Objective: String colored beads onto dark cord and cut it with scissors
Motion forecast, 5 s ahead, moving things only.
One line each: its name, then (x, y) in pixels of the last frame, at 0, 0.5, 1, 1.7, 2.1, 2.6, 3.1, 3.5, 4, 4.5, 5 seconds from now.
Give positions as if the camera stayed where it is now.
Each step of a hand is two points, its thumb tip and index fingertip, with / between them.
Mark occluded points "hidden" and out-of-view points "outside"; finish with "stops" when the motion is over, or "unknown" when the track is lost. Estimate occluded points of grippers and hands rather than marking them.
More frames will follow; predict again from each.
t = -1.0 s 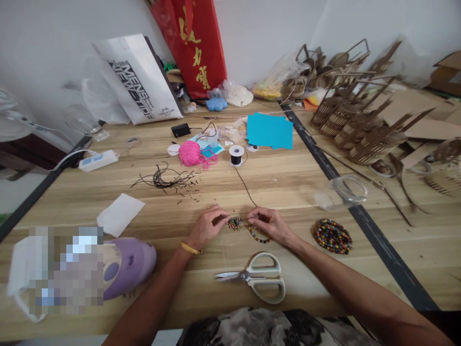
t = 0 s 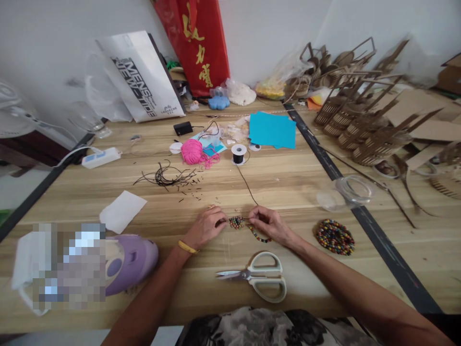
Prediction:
left hand: (226, 222)/(228, 224) (236, 232)/(236, 232) (242, 243)/(243, 243) (241, 233)/(239, 233) (239, 229)/(237, 226) (241, 233)/(238, 228) stops
right hand: (249, 220)/(250, 221) (248, 224)/(249, 224) (249, 222)/(251, 224) (248, 226)/(248, 228) (245, 230)/(243, 233) stops

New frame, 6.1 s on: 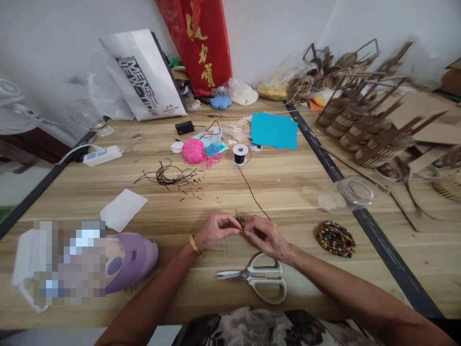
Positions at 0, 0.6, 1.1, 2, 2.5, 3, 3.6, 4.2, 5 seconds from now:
right hand: (246, 232)/(246, 236) (246, 233)/(245, 236) (247, 234)/(244, 236) (247, 234)/(245, 236) (247, 234)/(245, 236) (246, 235)/(244, 236) (247, 236)/(247, 234) (255, 223)/(251, 225) (282, 195)/(277, 198)

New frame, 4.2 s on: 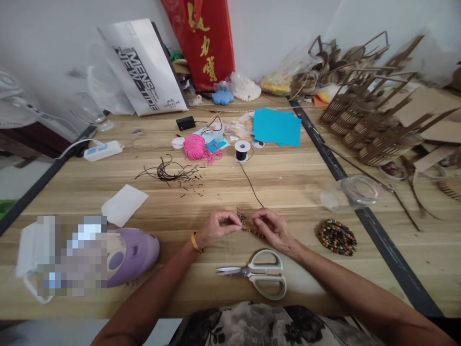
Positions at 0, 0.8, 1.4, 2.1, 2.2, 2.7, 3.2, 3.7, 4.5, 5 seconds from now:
dark cord strung with colored beads: (255, 233) (264, 236) (255, 231) stops
left hand: (243, 229)/(241, 228) (242, 228)/(239, 229) (243, 227)/(239, 224) (243, 224)/(239, 219) (242, 224)/(238, 219) (237, 217)/(236, 213) (239, 218)/(241, 217) (241, 218)/(242, 218) (240, 229)/(239, 226) (235, 225)/(233, 223)
right hand: (256, 221)/(252, 222) (284, 193)/(279, 196) (247, 229)/(244, 220) (244, 230)/(244, 227) (245, 229)/(246, 228) (250, 223)/(251, 225) (252, 218)/(253, 219) (251, 218)/(253, 219) (246, 228)/(248, 230) (248, 233)/(244, 236)

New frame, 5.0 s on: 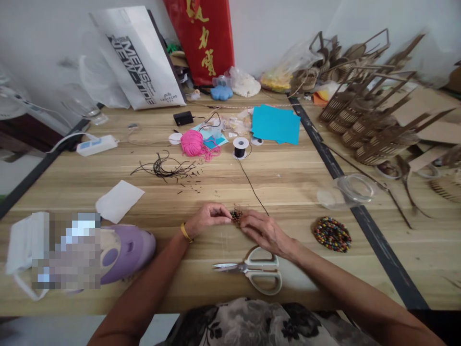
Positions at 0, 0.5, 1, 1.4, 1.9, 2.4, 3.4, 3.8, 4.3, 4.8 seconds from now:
dark cord strung with colored beads: (252, 232) (252, 256) (252, 248) stops
left hand: (232, 222)/(230, 220) (233, 224)/(231, 222) (235, 229)/(233, 225) (236, 228)/(234, 224) (237, 228)/(235, 224) (237, 228)/(235, 225) (237, 229)/(236, 225) (237, 230)/(237, 227) (237, 229)/(234, 224) (237, 229)/(234, 224)
right hand: (245, 230)/(241, 233) (245, 249)/(245, 254) (241, 232)/(242, 236) (241, 225)/(242, 230) stops

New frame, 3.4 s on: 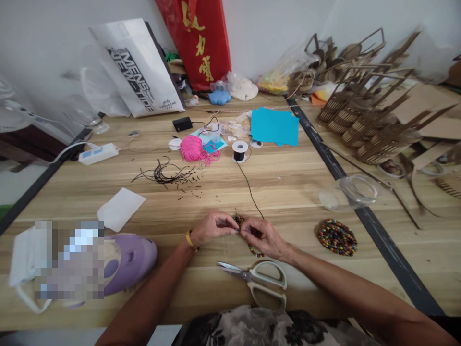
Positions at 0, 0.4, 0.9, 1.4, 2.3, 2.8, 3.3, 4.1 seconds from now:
right hand: (242, 232)/(244, 237) (241, 233)/(243, 236) (242, 233)/(243, 237) (242, 233)/(244, 237) (241, 234)/(243, 238) (241, 234)/(242, 237) (239, 237)/(242, 235) (240, 242)/(246, 241)

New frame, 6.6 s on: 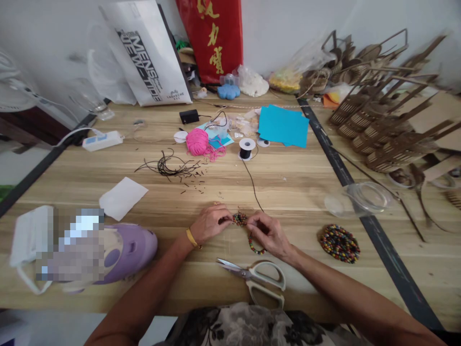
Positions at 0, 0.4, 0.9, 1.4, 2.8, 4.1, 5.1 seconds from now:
left hand: (232, 221)/(232, 223) (229, 219)/(230, 220) (230, 219)/(235, 214) (232, 218)/(236, 213) (231, 215)/(232, 215) (240, 232)/(239, 230) (240, 232)/(239, 228)

